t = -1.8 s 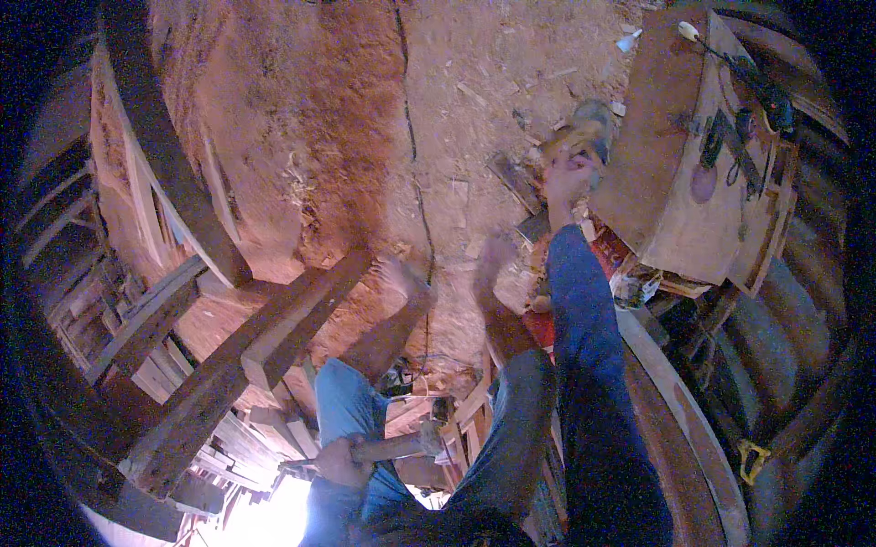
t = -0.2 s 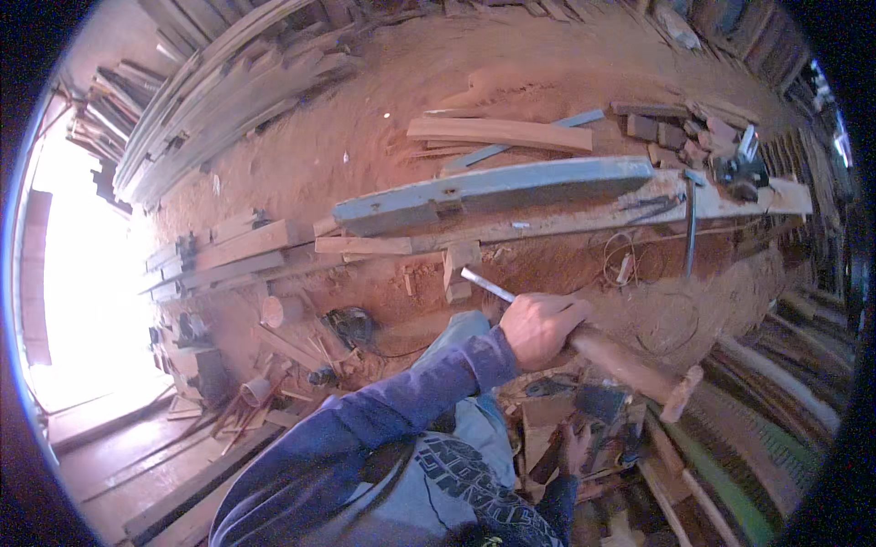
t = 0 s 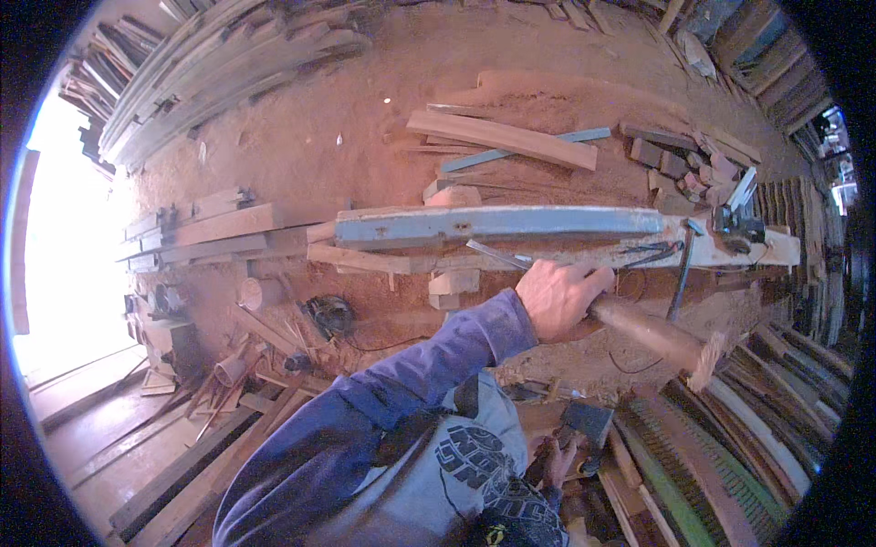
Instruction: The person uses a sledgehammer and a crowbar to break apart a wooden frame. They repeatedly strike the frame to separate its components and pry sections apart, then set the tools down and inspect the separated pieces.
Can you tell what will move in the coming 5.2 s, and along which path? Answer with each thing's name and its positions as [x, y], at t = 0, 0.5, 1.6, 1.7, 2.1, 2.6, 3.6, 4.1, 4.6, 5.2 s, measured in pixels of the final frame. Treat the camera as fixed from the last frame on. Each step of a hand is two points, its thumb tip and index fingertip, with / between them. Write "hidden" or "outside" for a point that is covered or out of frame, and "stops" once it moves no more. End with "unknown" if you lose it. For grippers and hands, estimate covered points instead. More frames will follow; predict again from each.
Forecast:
wooden-handled chisel: [589, 301] [585, 234] [545, 193] [546, 194] [551, 192] [502, 150] [362, 205] [394, 191] [394, 200] [405, 193]
short-handled sledgehammer: [568, 444] [642, 400] [780, 192] hidden [735, 201] [767, 239] [694, 202] [583, 55] [290, 99] [324, 55]
left hand: [589, 313]/[602, 281] [590, 238]/[583, 216] [561, 181]/[546, 183] [560, 181]/[546, 184] [560, 191]/[548, 183] [519, 147]/[498, 144] [363, 172]/[361, 189] [388, 161]/[382, 177] [393, 165]/[381, 181] [417, 161]/[403, 170]
right hand: [553, 438]/[564, 432] [625, 401]/[636, 394] [779, 205]/[765, 201] unknown

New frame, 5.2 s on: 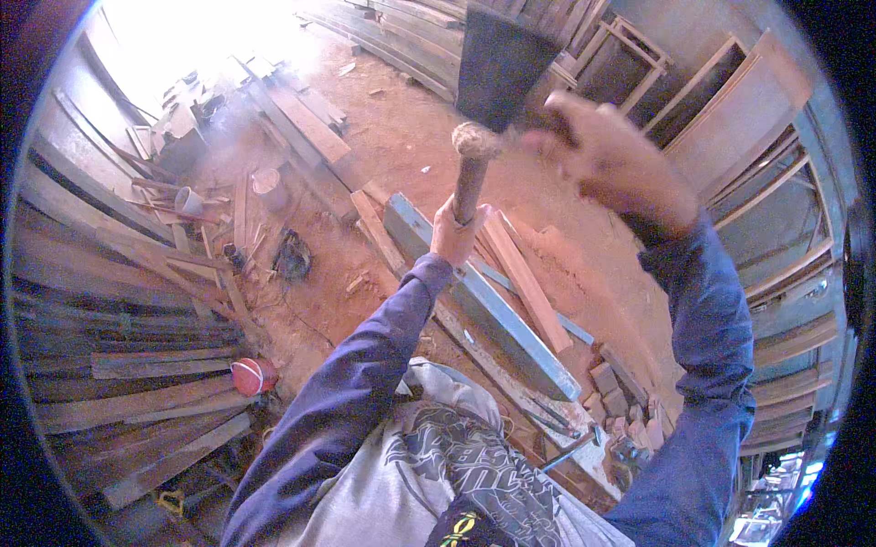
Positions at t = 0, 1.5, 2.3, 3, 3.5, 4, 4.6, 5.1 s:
wooden-handled chisel: [463, 216] [374, 197] [454, 261] [441, 262] [434, 263] [406, 216] [322, 284] [361, 273]
short-handled sledgehammer: [541, 116] [559, 322] [557, 327] [558, 326] [609, 420] [591, 462] [602, 452] [602, 442]
left hand: [487, 208]/[474, 205] [387, 183]/[383, 189] [464, 278]/[450, 263] [447, 273]/[440, 258] [438, 276]/[438, 260] [419, 230]/[409, 224] [339, 290]/[321, 286] [380, 272]/[365, 266]
right hand: [533, 134]/[544, 126] [541, 324]/[542, 329] [540, 326]/[537, 334] [535, 325]/[538, 329] [585, 417]/[585, 418] [572, 460]/[572, 466] [584, 456]/[585, 466] [546, 415]/[558, 432]

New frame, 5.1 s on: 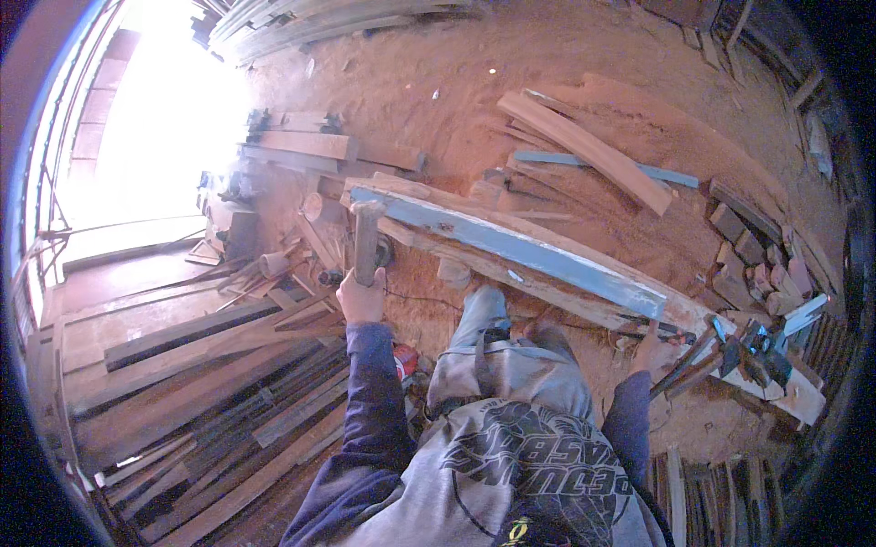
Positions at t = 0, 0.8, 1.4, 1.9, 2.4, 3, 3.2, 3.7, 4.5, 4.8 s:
wooden-handled chisel: [364, 280] [360, 174] [364, 179] [364, 185] [360, 186] [359, 186] [359, 187] [359, 187] [366, 180] [368, 178]
black and orange pincers: [654, 332] [466, 267] [375, 207] [385, 193] [395, 177] [409, 161] [414, 162] [420, 176] [443, 237] [435, 222]
left hand: [380, 269]/[366, 270] [372, 164]/[358, 164] [378, 165]/[371, 168] [377, 177]/[372, 176] [372, 181]/[367, 175] [372, 182]/[366, 176] [372, 182]/[366, 178] [372, 183]/[366, 179] [377, 173]/[369, 172] [378, 171]/[371, 169]
right hand: [654, 318]/[676, 332] [543, 349]/[552, 320] [418, 280]/[445, 258] [414, 247]/[422, 243] [433, 212]/[427, 212] [453, 192]/[442, 201] [454, 193]/[442, 211] [445, 204]/[434, 231] [474, 307]/[471, 296] [486, 301]/[488, 281]

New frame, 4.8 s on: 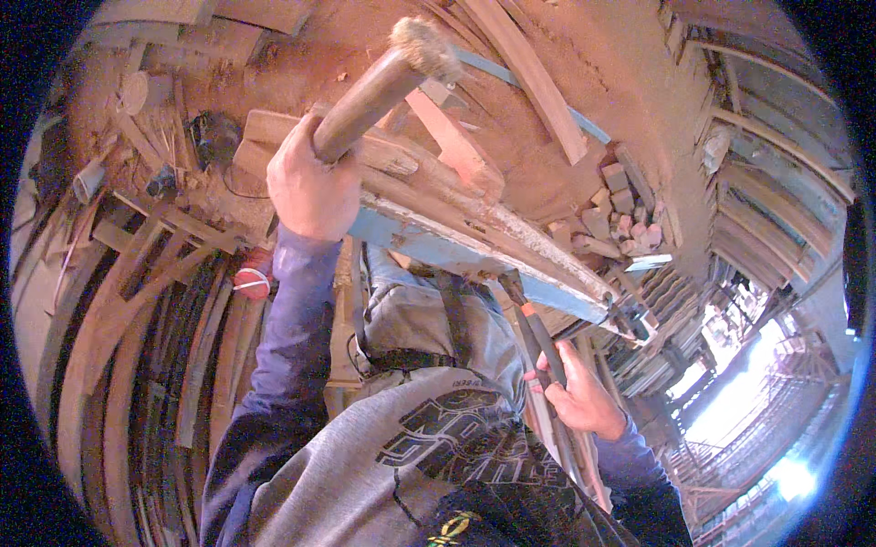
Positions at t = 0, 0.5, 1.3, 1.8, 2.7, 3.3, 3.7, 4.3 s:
wooden-handled chisel: [326, 146] [334, 148] [330, 108] [349, 115] [368, 114] [368, 110] [365, 111] [349, 111]
black and orange pincers: [539, 342] [550, 319] [543, 320] [561, 302] [558, 309] [565, 304] [581, 292] [596, 283]
left hand: [352, 138]/[331, 123] [363, 143]/[328, 130] [364, 113]/[337, 89] [379, 110]/[360, 88] [392, 109]/[379, 87] [398, 101]/[377, 83] [396, 100]/[374, 80] [374, 110]/[359, 81]
right hand: [550, 387]/[543, 359] [567, 361]/[566, 339] [555, 340]/[556, 329] [580, 332]/[580, 318] [561, 332]/[582, 310] [544, 300]/[569, 321] [557, 294]/[587, 305] [587, 304]/[596, 301]

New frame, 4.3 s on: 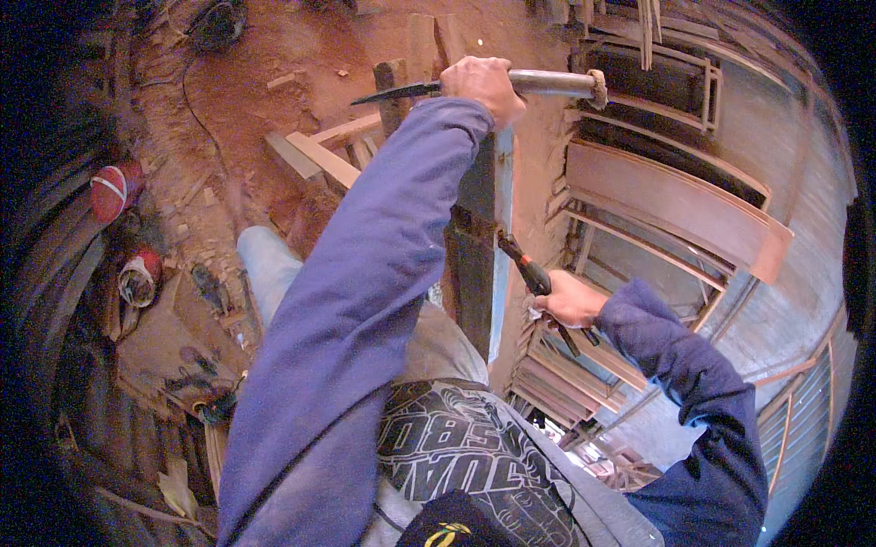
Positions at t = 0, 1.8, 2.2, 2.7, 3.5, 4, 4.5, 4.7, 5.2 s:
wooden-handled chisel: [482, 83] [280, 364] [289, 364] [219, 353] [250, 422] [340, 391] [297, 432] [276, 427] [205, 379]
black and orange pincers: [542, 287] [154, 428] [138, 399] [183, 309] [230, 427] [406, 422] [299, 467] [266, 467] [187, 405]
left hand: [510, 96]/[505, 78] [281, 359]/[288, 361] [285, 353]/[294, 355] [220, 347]/[225, 351] [267, 420]/[279, 419] [336, 442]/[329, 378] [264, 408]/[280, 395] [246, 398]/[257, 389] [188, 373]/[194, 372]
right hand: [531, 304]/[536, 304] [173, 374]/[167, 363] [136, 359]/[138, 351] [209, 273]/[222, 271] [237, 378]/[223, 362] [345, 377]/[335, 363] [298, 447]/[280, 415] [297, 449]/[275, 422] [326, 350]/[327, 342]

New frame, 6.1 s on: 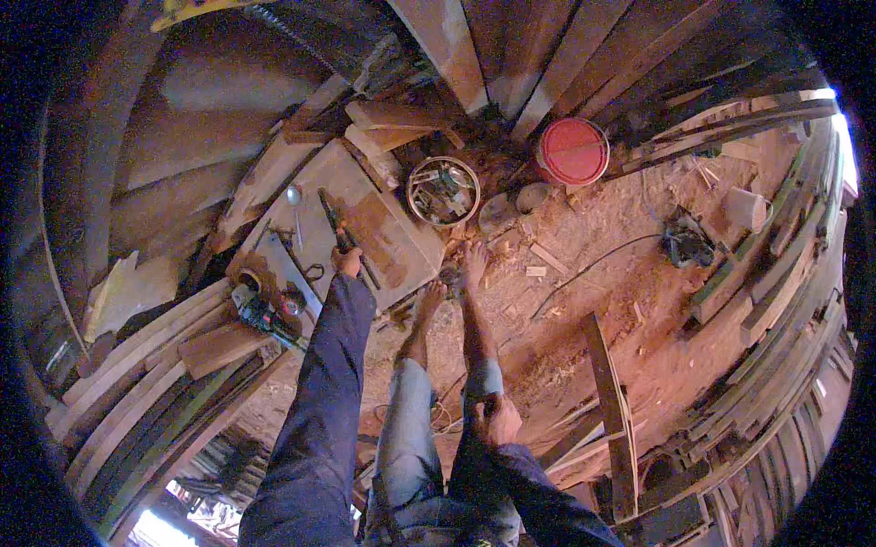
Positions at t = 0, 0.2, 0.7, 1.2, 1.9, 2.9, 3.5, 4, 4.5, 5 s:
black and orange pincers: [342, 238] [340, 240] [341, 216] [341, 216] [341, 216] [341, 216] [341, 216] [341, 216] [341, 216] hidden
left hand: [357, 248]/[347, 247] [350, 252]/[338, 251] [397, 187]/[393, 179] [391, 176]/[390, 164] [392, 162]/[385, 154] [399, 178]/[394, 169] [401, 186]/[398, 190] [423, 162]/[421, 161] [415, 160]/[411, 158] [410, 165]/[404, 162]
right hand: [477, 405]/[491, 399] [484, 400]/[497, 391] [490, 389]/[501, 386] [520, 386]/[529, 378] [527, 383]/[535, 378] [523, 375]/[528, 375] [513, 380]/[512, 381] [522, 369]/[525, 369] [533, 377]/[536, 376] [523, 373]/[525, 374]

